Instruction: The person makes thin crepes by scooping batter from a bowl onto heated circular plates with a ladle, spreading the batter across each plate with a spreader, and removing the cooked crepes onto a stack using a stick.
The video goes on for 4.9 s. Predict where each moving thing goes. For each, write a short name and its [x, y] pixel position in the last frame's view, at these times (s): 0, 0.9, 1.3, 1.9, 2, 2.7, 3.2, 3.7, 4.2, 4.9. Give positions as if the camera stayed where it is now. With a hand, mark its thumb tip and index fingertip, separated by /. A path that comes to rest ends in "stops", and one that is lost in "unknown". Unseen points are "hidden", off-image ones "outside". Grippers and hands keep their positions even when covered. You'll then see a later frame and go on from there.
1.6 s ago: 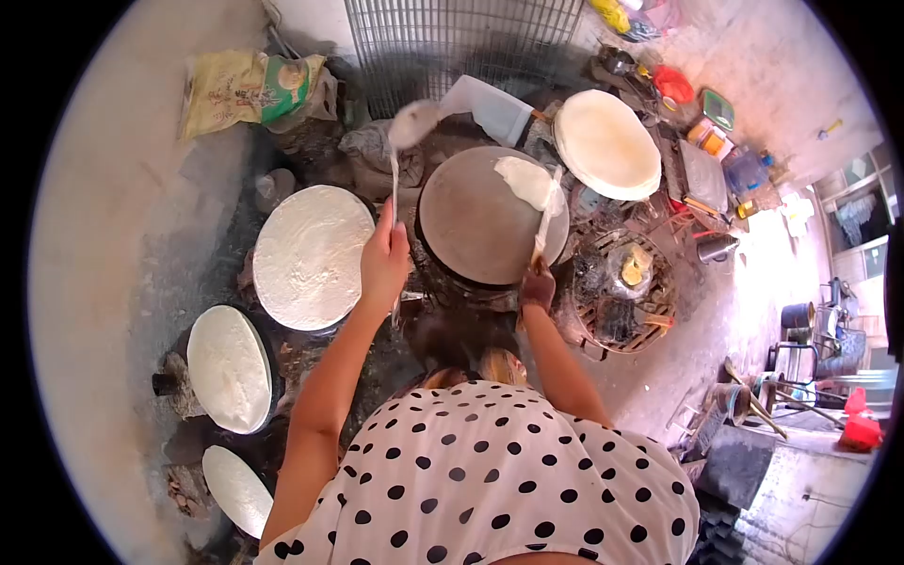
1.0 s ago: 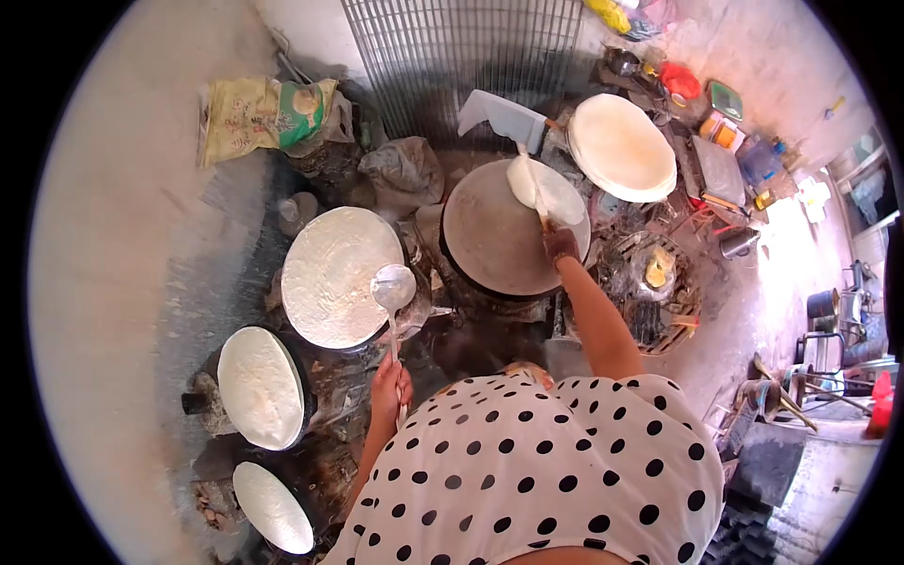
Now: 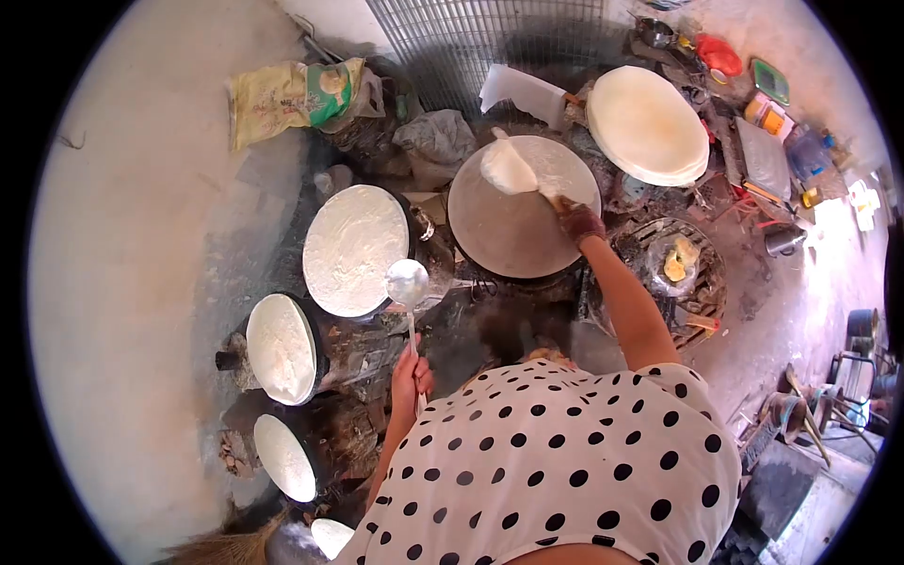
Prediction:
metal ladle: [411, 319] [421, 334] [436, 356] [426, 372] [416, 380] [381, 421] [380, 409] [412, 374] [446, 347] [443, 352]
long wooden spreader stick: [533, 174] [515, 185] [504, 194] [536, 246] [571, 236] [467, 249] [560, 253] [577, 238] [589, 216] [590, 226]
left hand: [412, 354]/[418, 338] [425, 366]/[429, 350] [440, 387]/[446, 373] [431, 403]/[435, 388] [421, 410]/[426, 395] [385, 449]/[390, 435] [386, 440]/[390, 423] [414, 408]/[419, 390] [446, 383]/[452, 366] [445, 391]/[450, 372]
right hand: [562, 211]/[563, 202] [556, 211]/[562, 202] [558, 212]/[557, 201] [601, 258]/[589, 239] [607, 274]/[601, 251] [476, 287]/[482, 286] [556, 294]/[553, 296] [590, 284]/[589, 286] [613, 248]/[612, 240] [590, 265]/[589, 249]

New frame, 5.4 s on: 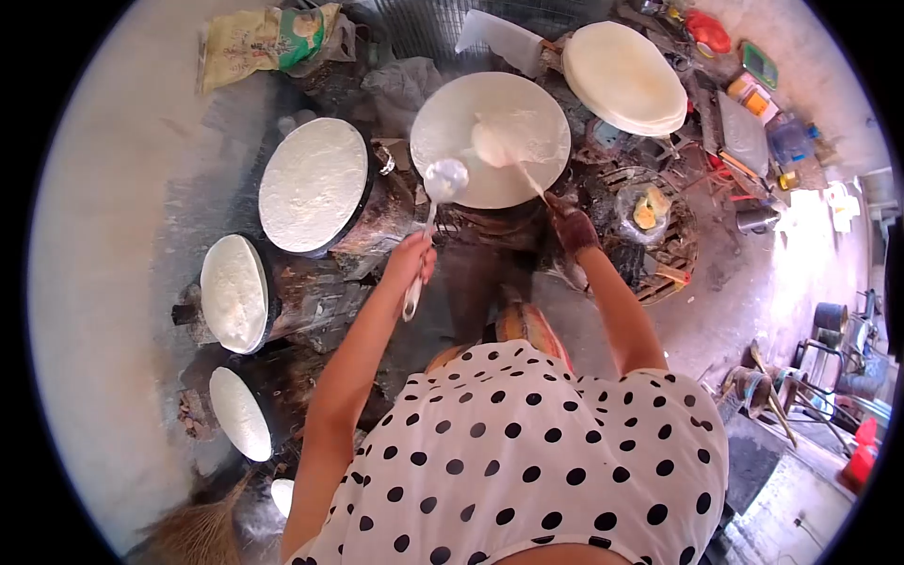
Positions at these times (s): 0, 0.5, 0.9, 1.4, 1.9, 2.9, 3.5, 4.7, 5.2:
metal ladle: [431, 219] [447, 197] [372, 247] [294, 358] [256, 393] [217, 337] [250, 249] [205, 283] [161, 326]
long wooden spreader stick: [527, 175] [490, 180] [514, 181] [490, 210] [285, 253] outside [694, 113] [246, 262] [246, 266]
large thin cooked crepe: [234, 294] [234, 294] [234, 294] [234, 294] [234, 294] outside [623, 70] [487, 77] [487, 77]
left hand: [428, 239]/[437, 231] [446, 198]/[456, 192] [366, 272]/[380, 259] [297, 395]/[305, 376] [273, 418]/[272, 404] [224, 362]/[225, 345] [240, 281]/[251, 259] [213, 297]/[216, 290] [184, 339]/[175, 333]
right hand: [556, 207]/[551, 195] [516, 218]/[513, 201] [529, 245]/[528, 227] [522, 229]/[527, 217] [302, 264]/[303, 252] outside [649, 119]/[644, 121] [278, 272]/[270, 259] [259, 285]/[268, 275]

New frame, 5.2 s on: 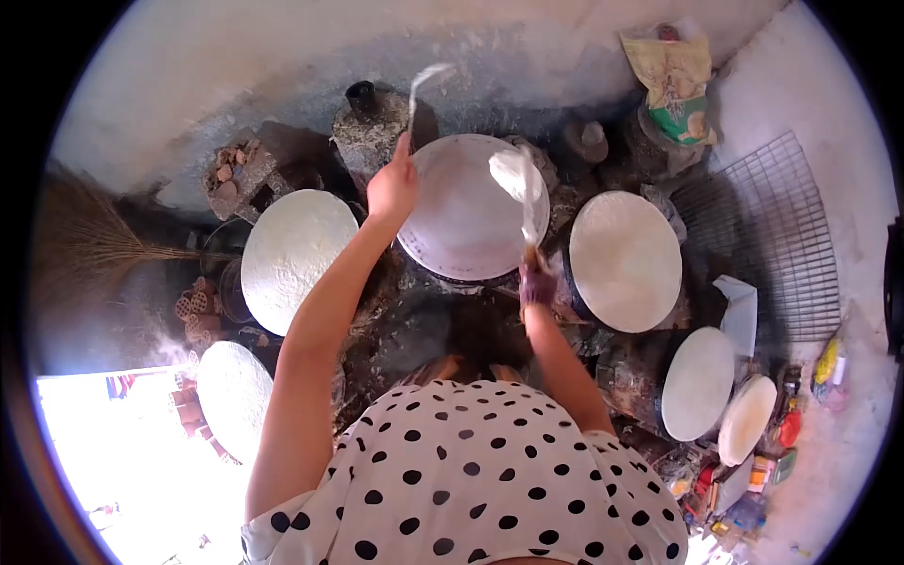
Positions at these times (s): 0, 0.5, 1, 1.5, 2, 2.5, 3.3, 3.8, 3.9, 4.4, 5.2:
metal ladle: [411, 116] [378, 270] [367, 301] [383, 320] [380, 333] [381, 330] [381, 359] [380, 384] [377, 382] [382, 372] [380, 370]
long wooden spreader stick: [530, 220] [528, 215] [532, 188] [503, 182] [482, 190] [487, 184] [464, 200] [458, 230] [481, 241] [465, 222] [522, 227]
left hand: [414, 172]/[410, 146] [382, 306]/[384, 288] [378, 342]/[378, 323] [393, 361]/[393, 340] [393, 372]/[392, 352] [392, 368]/[392, 348] [394, 392]/[392, 374] [393, 414]/[391, 398] [391, 412]/[389, 396] [394, 403]/[394, 386] [389, 403]/[389, 385]
right hand: [525, 255]/[528, 252] [519, 246]/[522, 248] [537, 227]/[542, 216] [522, 204]/[522, 196] [515, 212]/[511, 199] [512, 209]/[509, 197] [509, 214]/[502, 201] [514, 231]/[500, 220] [542, 244]/[528, 233] [479, 265]/[480, 271] [519, 259]/[518, 270]

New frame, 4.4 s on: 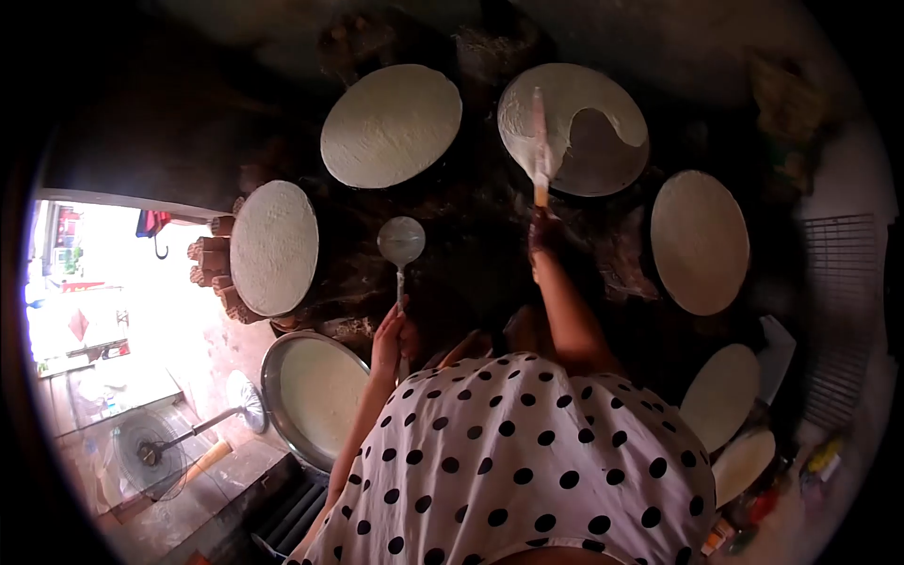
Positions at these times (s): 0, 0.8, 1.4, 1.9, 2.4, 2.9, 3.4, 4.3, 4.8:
metal ladle: [400, 278] [398, 275] [432, 253] [432, 244] [430, 249] [434, 252] [450, 245] [493, 169] [408, 301]
long wooden spreader stick: [541, 158] [598, 185] [574, 194] [599, 135] [588, 170] [583, 146] [600, 148] [537, 188] [520, 213]
left hand: [399, 315]/[406, 297] [394, 313]/[402, 295] [419, 294]/[430, 275] [419, 288]/[432, 269] [416, 292]/[428, 273] [421, 298]/[432, 278] [435, 284]/[446, 269] [480, 198]/[495, 187] [394, 325]/[406, 316]
right hand: [541, 206]/[540, 213] [584, 216]/[579, 227] [583, 234]/[581, 247] [605, 194]/[603, 196] [600, 199]/[603, 202] [599, 186]/[600, 179] [603, 184]/[605, 176] [562, 224]/[562, 212] [546, 264]/[558, 255]

